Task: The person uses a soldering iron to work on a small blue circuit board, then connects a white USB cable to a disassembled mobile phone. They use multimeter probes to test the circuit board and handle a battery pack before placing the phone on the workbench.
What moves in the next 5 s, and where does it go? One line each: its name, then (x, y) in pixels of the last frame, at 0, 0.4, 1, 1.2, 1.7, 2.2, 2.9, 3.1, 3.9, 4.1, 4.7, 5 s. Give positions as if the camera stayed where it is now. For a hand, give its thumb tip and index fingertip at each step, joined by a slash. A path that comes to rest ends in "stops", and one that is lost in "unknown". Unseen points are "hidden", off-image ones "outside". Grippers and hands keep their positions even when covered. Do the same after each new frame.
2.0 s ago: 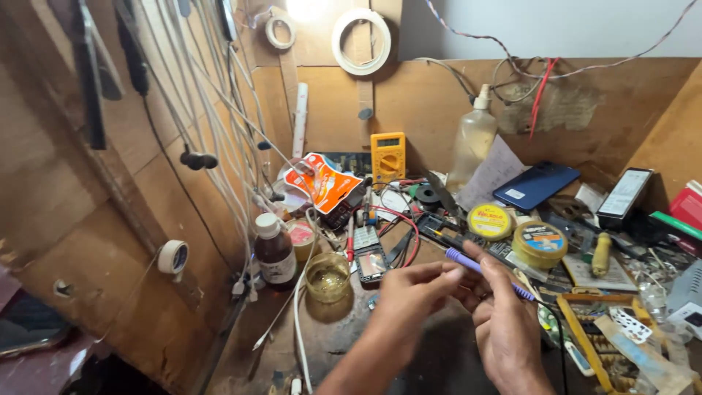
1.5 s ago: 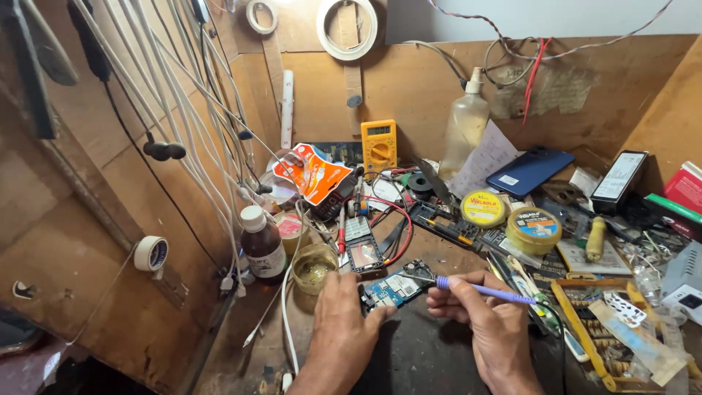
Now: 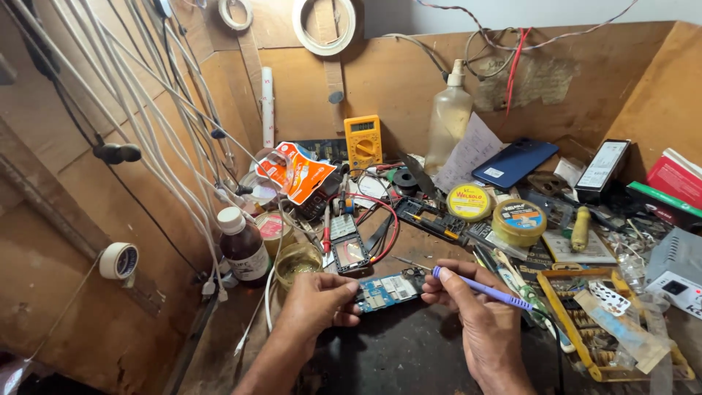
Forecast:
purple soldering iron: (466, 283) (470, 282) (456, 283) (448, 294) (432, 304) (430, 299) (444, 262) (440, 277) (429, 287) stops
disassembled phone with blue circuit board: (388, 290) (394, 277) (395, 278) (397, 278) (397, 277) (398, 275) (393, 270) (396, 265) (400, 265) stops
left hand: (356, 284)/(358, 290) (361, 278)/(361, 276) (361, 284)/(364, 274) (360, 286)/(363, 275) (361, 287)/(363, 274) (362, 283)/(364, 273) (361, 275)/(362, 268) stops
right hand: (448, 274)/(440, 264) (455, 271)/(444, 273) (437, 282)/(430, 271) (423, 291)/(417, 283) (405, 303)/(403, 295) (404, 296)/(402, 289) (419, 254)/(414, 250) (416, 274)/(413, 270) (403, 287)/(403, 278) stops

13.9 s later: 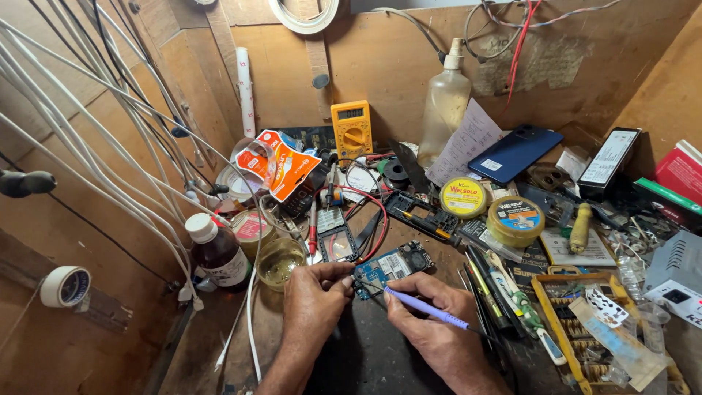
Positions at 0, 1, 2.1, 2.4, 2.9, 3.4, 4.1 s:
purple soldering iron: (414, 302) (414, 303) (413, 303) (421, 299) (490, 293) (506, 301) (535, 315)
disassembled phone with blue circuit board: (391, 268) (391, 268) (389, 270) (388, 272) (380, 296) (365, 299) (365, 299)
left hand: (349, 278)/(351, 266) (349, 280)/(350, 267) (348, 279)/(350, 265) (348, 282)/(350, 268) (355, 290)/(355, 283) (360, 299)/(357, 294) (430, 253)/(430, 247)
right hand: (388, 300)/(391, 287) (388, 301)/(390, 288) (387, 301)/(390, 288) (392, 293)/(395, 285) (461, 276)/(462, 269) (477, 281)/(483, 272) (511, 284)/(522, 274)

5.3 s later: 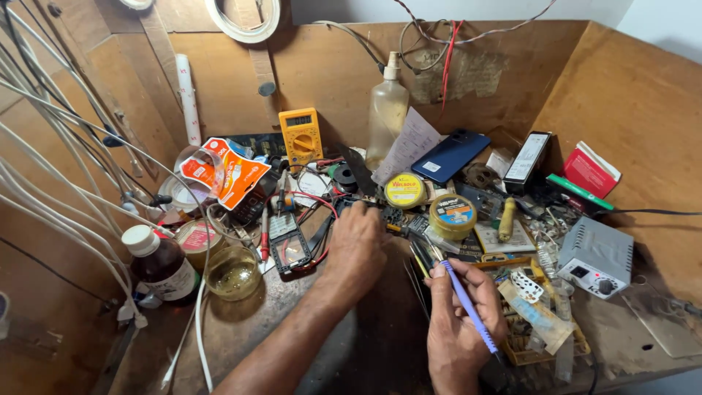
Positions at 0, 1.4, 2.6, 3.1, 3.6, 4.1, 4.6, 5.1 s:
purple soldering iron: (463, 296) (425, 294) (423, 293) (420, 293) (455, 299) (472, 300) (472, 300) (458, 297)
left hand: (379, 244)/(376, 230) (354, 280)/(346, 256) (352, 278)/(346, 258) (353, 278)/(347, 259) (358, 275)/(350, 259) (336, 276)/(331, 266) (317, 292)/(292, 276) (321, 294)/(289, 276)
right hand: (439, 270)/(449, 262) (398, 280)/(401, 278) (397, 281)/(400, 277) (394, 283)/(398, 280) (425, 273)/(422, 270) (451, 269)/(440, 279) (449, 271)/(438, 280) (431, 279)/(426, 272)

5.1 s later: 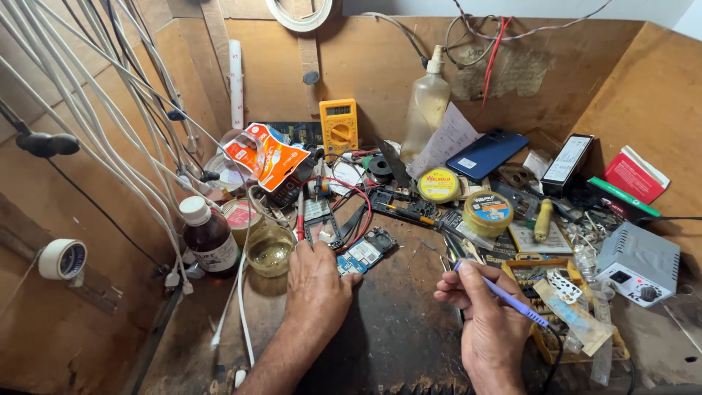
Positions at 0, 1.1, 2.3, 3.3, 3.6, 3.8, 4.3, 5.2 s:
purple soldering iron: (496, 289) (466, 286) (453, 286) (473, 289) (444, 287) (418, 283) (415, 285) (407, 288)
disassembled phone with blue circuit board: (363, 255) (361, 252) (358, 284) (372, 260) (370, 262) (373, 261) (375, 250) (376, 248)
left hand: (357, 277)/(328, 257) (344, 269)/(327, 242) (359, 252)/(356, 241) (345, 255)/(346, 253) (328, 253)/(333, 267) (334, 256)/(336, 265) (335, 256)/(337, 260) (336, 256)/(339, 259)
right hand: (470, 269)/(463, 263) (442, 273)/(439, 264) (431, 276)/(431, 263) (448, 271)/(447, 263) (422, 279)/(419, 268) (394, 277)/(390, 270) (392, 277)/(388, 272) (382, 285)/(382, 274)

